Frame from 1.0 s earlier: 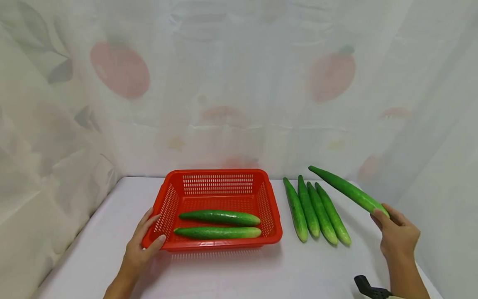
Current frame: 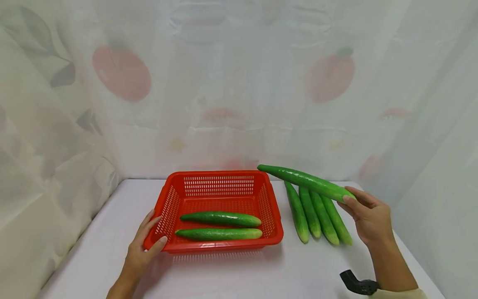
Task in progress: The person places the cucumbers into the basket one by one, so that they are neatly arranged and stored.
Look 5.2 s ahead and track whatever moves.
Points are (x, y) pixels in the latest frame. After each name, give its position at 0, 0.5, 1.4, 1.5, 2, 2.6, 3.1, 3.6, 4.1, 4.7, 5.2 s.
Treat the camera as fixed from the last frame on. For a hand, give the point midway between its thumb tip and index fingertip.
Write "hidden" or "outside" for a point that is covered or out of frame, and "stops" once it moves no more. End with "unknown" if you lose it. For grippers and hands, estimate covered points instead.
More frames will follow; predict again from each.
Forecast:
green cucumber: (307, 180) (286, 184) (251, 197) (247, 199) (232, 204) (223, 212) (222, 215) (220, 225) stops
right hand: (341, 193) (320, 192) (282, 197) (277, 198) (260, 200) (246, 205) (242, 209) (243, 207) (246, 205) (267, 195) (295, 197)

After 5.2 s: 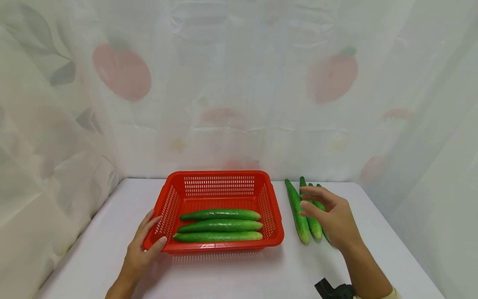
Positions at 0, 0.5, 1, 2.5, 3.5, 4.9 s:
green cucumber: (323, 193) (323, 193) (323, 193) (323, 193) (334, 215) (342, 198)
right hand: (297, 198) (317, 203) (334, 205) (345, 221) (339, 232) (367, 211)

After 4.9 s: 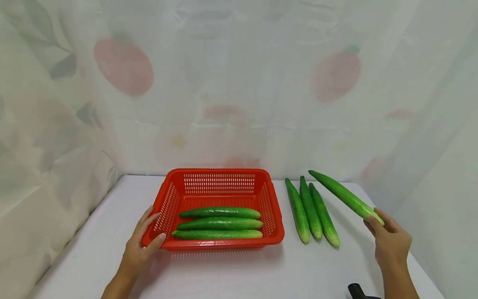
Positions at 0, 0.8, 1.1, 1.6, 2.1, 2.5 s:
green cucumber: (346, 196) (319, 181) (305, 178) (278, 178) (252, 178) (236, 179)
right hand: (368, 211) (348, 193) (333, 190) (306, 185) (279, 180) (262, 178)

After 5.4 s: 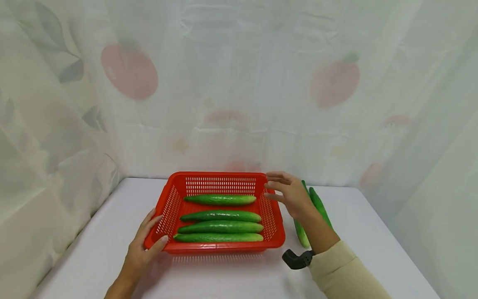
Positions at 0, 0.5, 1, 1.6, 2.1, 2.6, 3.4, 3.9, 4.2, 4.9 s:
right hand: (263, 178) (280, 180) (302, 187) (325, 194) (337, 201) (338, 208) (334, 221) (328, 228) (326, 229) (334, 232)

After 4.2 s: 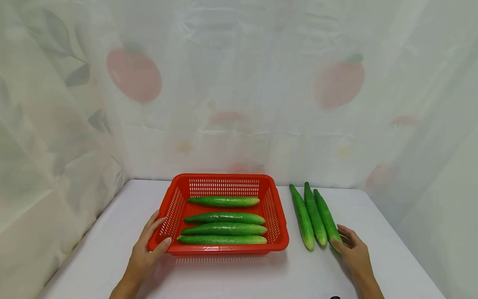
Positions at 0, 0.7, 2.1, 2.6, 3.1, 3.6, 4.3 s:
green cucumber: (329, 221) (333, 220) (339, 204) (330, 191) (306, 182) (277, 181) (249, 185)
right hand: (330, 232) (339, 234) (354, 218) (350, 204) (330, 195) (301, 188) (272, 189)

